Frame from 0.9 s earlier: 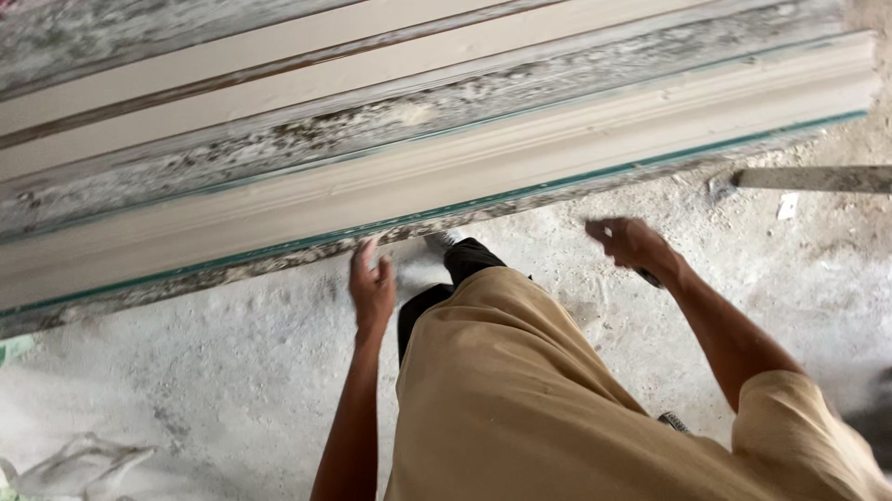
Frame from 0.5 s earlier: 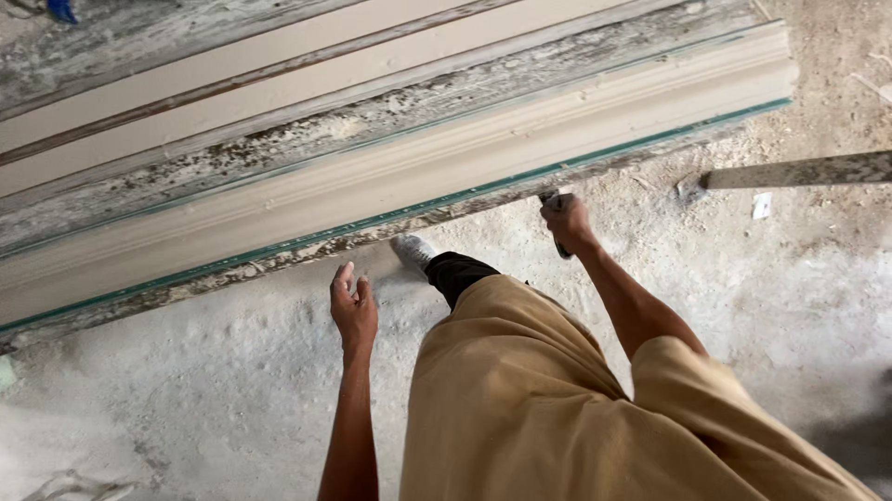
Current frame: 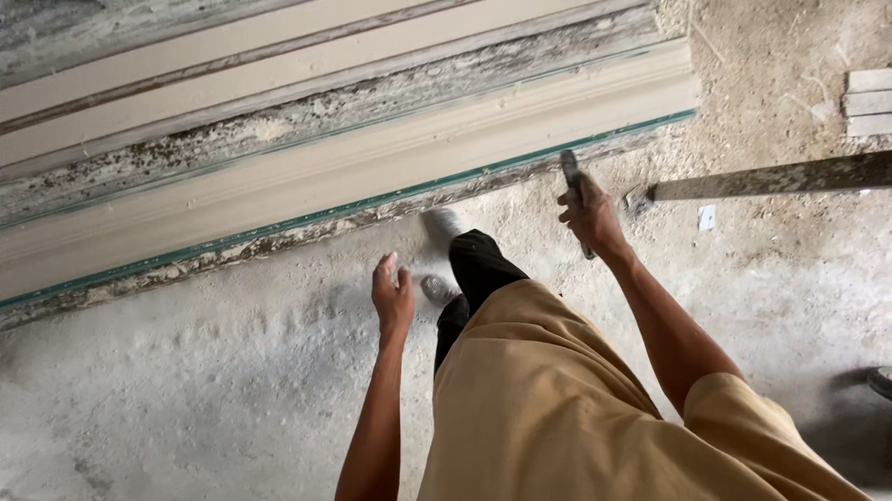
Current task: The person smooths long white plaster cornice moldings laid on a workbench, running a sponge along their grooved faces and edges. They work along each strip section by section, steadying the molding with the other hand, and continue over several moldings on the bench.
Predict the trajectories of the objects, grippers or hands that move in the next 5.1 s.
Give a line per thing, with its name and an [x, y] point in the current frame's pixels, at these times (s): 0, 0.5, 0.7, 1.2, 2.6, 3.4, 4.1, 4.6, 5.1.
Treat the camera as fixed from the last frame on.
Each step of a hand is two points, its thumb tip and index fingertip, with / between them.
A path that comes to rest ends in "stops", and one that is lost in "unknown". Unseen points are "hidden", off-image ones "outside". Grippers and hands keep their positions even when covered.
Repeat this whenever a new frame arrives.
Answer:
dark-handled metal scraper knife: [577, 199] [698, 98] [684, 84] [830, 83] [638, 66] [690, 73] [707, 64] [642, 72] [539, 103]
left hand: [402, 266]/[392, 252] [490, 162]/[461, 141] [518, 138]/[466, 118] [518, 154]/[463, 130] [538, 145]/[475, 114] [524, 158]/[466, 128] [512, 150]/[460, 124] [467, 143]/[394, 151] [434, 155]/[364, 171]
right hand: [570, 189]/[567, 182] [668, 83]/[662, 80] [656, 80]/[637, 70] [762, 99]/[757, 91] [678, 32]/[649, 39] [676, 74]/[658, 68] [706, 67]/[685, 65] [633, 82]/[612, 84] [540, 115]/[527, 109]

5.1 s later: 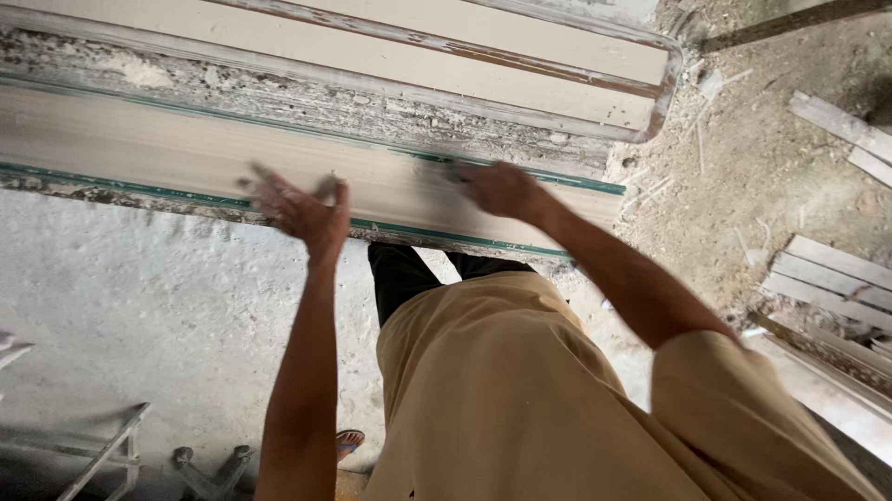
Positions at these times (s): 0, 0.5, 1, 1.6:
dark-handled metal scraper knife: [471, 177] [528, 184] [352, 145] [422, 156]
left hand: [344, 178]/[257, 166] [337, 175]/[288, 182] [347, 170]/[296, 161] [356, 162]/[274, 156]
right hand: [466, 190]/[459, 176] [511, 189]/[500, 174] [306, 151]/[304, 136] [379, 149]/[388, 142]

